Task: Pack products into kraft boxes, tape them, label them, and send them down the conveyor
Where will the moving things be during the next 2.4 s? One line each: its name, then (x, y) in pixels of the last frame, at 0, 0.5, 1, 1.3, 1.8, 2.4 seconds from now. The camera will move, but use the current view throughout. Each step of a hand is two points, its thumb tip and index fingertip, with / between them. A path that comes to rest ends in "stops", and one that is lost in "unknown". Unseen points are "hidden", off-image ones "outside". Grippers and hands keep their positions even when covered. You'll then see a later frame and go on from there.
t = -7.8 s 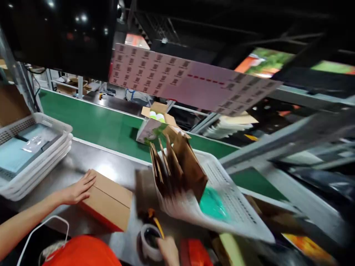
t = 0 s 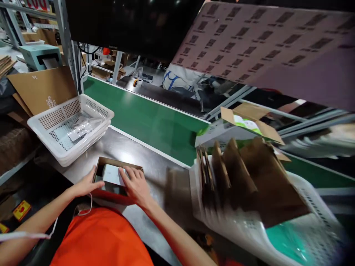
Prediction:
kraft cardboard box: (118, 180) (106, 169) stops
light blue product box: (114, 176) (111, 185) (116, 181) stops
clear bubble wrap pouch: (82, 129) (82, 129) (82, 129) (82, 129) (85, 111) (58, 112)
left hand: (105, 183)/(98, 162) (103, 190)/(106, 162) (88, 131)/(87, 125) (81, 125)/(85, 116) (88, 121)/(92, 111) (61, 109)/(60, 112)
right hand: (126, 183)/(118, 168) (123, 196)/(112, 185) (96, 135)/(91, 127) (100, 116)/(100, 118) (95, 114)/(94, 116) (85, 132)/(85, 129)

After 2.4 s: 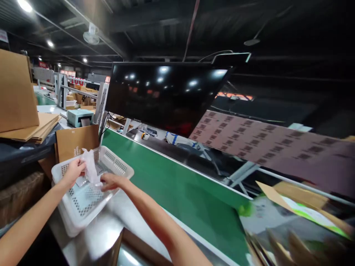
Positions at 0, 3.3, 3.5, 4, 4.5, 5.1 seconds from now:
clear bubble wrap pouch: (90, 167) (177, 234) (180, 235) outside outside (186, 259)
left hand: (91, 162)/(86, 164) (190, 260)/(193, 264) (192, 261)/outside (188, 260)/outside (193, 250)/(187, 250) (165, 250)/(158, 247)

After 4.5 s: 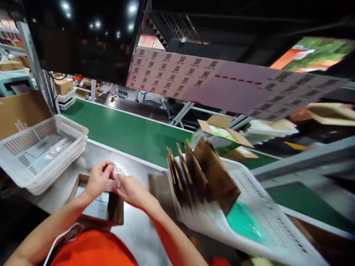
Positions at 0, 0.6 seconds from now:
clear bubble wrap pouch: (115, 177) (109, 172)
left hand: (115, 165)/(116, 168) (103, 173)/(101, 173)
right hand: (116, 186)/(116, 186) (125, 174)/(121, 171)

